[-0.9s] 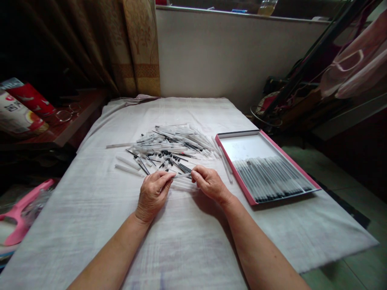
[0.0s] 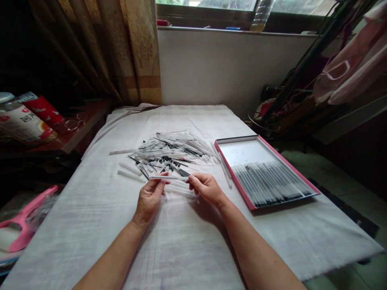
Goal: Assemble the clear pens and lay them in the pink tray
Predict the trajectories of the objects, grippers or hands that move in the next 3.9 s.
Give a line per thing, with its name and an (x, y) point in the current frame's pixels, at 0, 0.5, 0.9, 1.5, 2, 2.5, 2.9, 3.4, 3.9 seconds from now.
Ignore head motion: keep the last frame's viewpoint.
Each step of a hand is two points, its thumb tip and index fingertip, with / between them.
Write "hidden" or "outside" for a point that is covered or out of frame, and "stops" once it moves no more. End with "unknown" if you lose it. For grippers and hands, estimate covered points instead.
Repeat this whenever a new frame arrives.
clear pen: (170, 178) (163, 189) (168, 183) (175, 189) (179, 188) (181, 193) (182, 192) (186, 184) (283, 169)
clear pen cap: hidden hidden hidden (198, 177) (191, 180) (189, 188) (188, 190) hidden hidden
left hand: (166, 180)/(168, 176) (163, 176)/(167, 177) (173, 183)/(173, 180) (180, 190)/(183, 185) (181, 192)/(184, 186) (182, 196)/(186, 191) (181, 196)/(186, 193) (181, 192)/(185, 189) (181, 192)/(184, 189)
right hand: (188, 177)/(187, 186) (206, 163)/(202, 162) (216, 161)/(212, 159) (197, 174)/(196, 171) (193, 180)/(192, 176) (191, 190)/(188, 187) (189, 191)/(187, 189) (194, 174)/(193, 176) (275, 149)/(271, 149)

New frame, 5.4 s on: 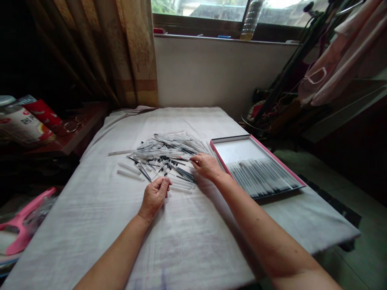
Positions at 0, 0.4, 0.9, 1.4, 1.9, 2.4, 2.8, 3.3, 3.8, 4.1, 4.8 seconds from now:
clear pen: hidden hidden (176, 171) (172, 177) (170, 177) (172, 178) (171, 179) (157, 176) (154, 180) (159, 178) (163, 178)
black ink refill: hidden hidden hidden hidden hidden (190, 166) (186, 166) (162, 172) hidden hidden hidden
left hand: (170, 179)/(171, 186) (168, 177)/(171, 186) (175, 186)/(178, 177) (172, 183)/(174, 176) (170, 182)/(173, 177) (172, 183)/(174, 178) (171, 182)/(173, 177) (160, 179)/(161, 174) (158, 178)/(158, 173) (163, 178)/(165, 174) (166, 179)/(167, 175)

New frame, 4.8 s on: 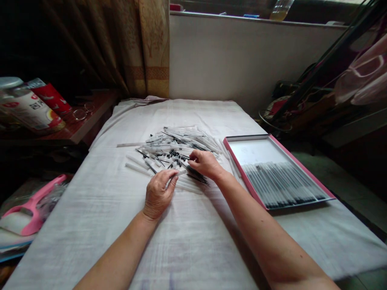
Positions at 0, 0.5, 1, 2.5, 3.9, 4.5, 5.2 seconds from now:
clear pen: (173, 176) (182, 180) (185, 180) (186, 182) (186, 182) (185, 181) (176, 174)
small black end plug: hidden (200, 173) (196, 178) (195, 180) (195, 181) (195, 181) hidden
left hand: (176, 177)/(178, 173) (183, 183)/(185, 178) (183, 183)/(186, 178) (185, 185)/(187, 180) (185, 186)/(187, 180) (184, 185)/(187, 181) (175, 173)/(177, 171)
right hand: (190, 162)/(189, 162) (202, 172)/(200, 173) (196, 179)/(195, 176) (197, 182)/(196, 183) stops

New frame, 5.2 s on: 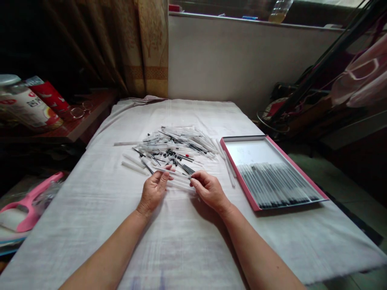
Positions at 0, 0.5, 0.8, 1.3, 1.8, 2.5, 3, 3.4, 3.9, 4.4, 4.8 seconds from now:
clear pen: (171, 173) (164, 177) (164, 175) (166, 174) (166, 175) (176, 186) (180, 186) (182, 186) (185, 187) (184, 186) (171, 176)
small black end plug: hidden hidden hidden hidden hidden (202, 178) (197, 177) (196, 180) (195, 184) (199, 182) (205, 175)
left hand: (170, 172)/(173, 170) (167, 169)/(170, 170) (168, 170)/(172, 170) (171, 172)/(174, 171) (171, 172)/(174, 171) (184, 187)/(187, 182) (185, 189)/(189, 182) (186, 190)/(190, 183) (185, 191)/(188, 187) (183, 189)/(186, 187) (177, 175)/(178, 177)
right hand: (191, 180)/(190, 182) (192, 170)/(190, 172) (190, 159)/(188, 157) (186, 155)/(187, 155) (181, 160)/(180, 158) (204, 175)/(201, 170) (198, 175)/(195, 176) (195, 179)/(191, 179) (197, 185)/(191, 183) (199, 182)/(194, 182) (207, 175)/(202, 172)

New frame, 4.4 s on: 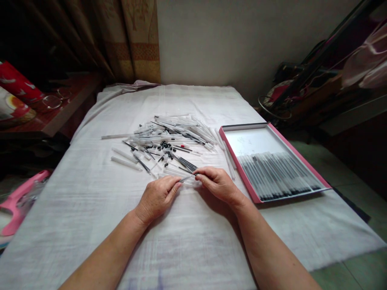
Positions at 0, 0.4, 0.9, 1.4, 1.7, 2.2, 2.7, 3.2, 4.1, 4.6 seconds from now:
clear pen: (181, 180) (165, 172) (167, 175) (169, 174) (171, 176) (179, 176) (182, 181) (182, 179) (240, 161) hidden
small black end plug: (196, 176) (202, 167) stops
clear pen cap: hidden hidden hidden (207, 151) (200, 162) (191, 170) (189, 179) (186, 178) hidden hidden
left hand: (179, 184)/(183, 181) (171, 170)/(173, 171) (175, 175)/(175, 173) (174, 176)/(176, 174) (177, 179)/(180, 175) (178, 182)/(183, 177) (180, 186)/(185, 181) (179, 185)/(183, 181) (178, 181)/(182, 178) (178, 181)/(182, 179)
right hand: (197, 176)/(191, 176) (204, 168)/(199, 164) (207, 146)/(205, 146) (208, 153)/(204, 151) (200, 160)/(198, 159) (192, 170)/(189, 168) (190, 180)/(188, 179) (187, 179)/(185, 177) (253, 139)/(245, 138) (276, 152)/(275, 152)

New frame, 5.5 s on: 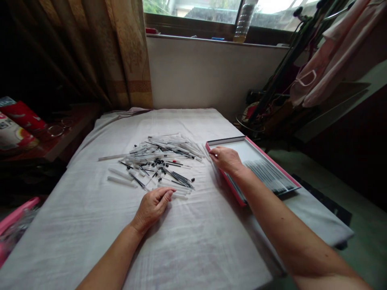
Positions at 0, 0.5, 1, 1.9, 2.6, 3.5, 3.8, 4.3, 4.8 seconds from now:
clear pen barrel: hidden hidden (173, 180) (159, 181) (161, 182) (158, 182) (158, 181) (160, 182) (161, 184)
black ink refill: hidden hidden hidden hidden (180, 161) (169, 160) (169, 170) hidden hidden
small black end plug: (193, 180) (193, 180) (193, 180) (193, 180) (193, 180) hidden hidden (193, 183) (176, 176)
left hand: (171, 192)/(175, 192) (170, 191)/(175, 192) (168, 191)/(170, 181) (160, 186)/(162, 176) (161, 187)/(162, 180) (160, 185)/(162, 182) (158, 185)/(161, 181) (161, 186)/(163, 179) (162, 187)/(165, 178)
right hand: (211, 154)/(211, 155) (202, 154)/(203, 155) (183, 180)/(180, 181) (184, 178)/(183, 179) (179, 165)/(179, 164) (165, 166)/(166, 165) (172, 173)/(167, 171) (197, 183)/(196, 182) (178, 176)/(174, 178)

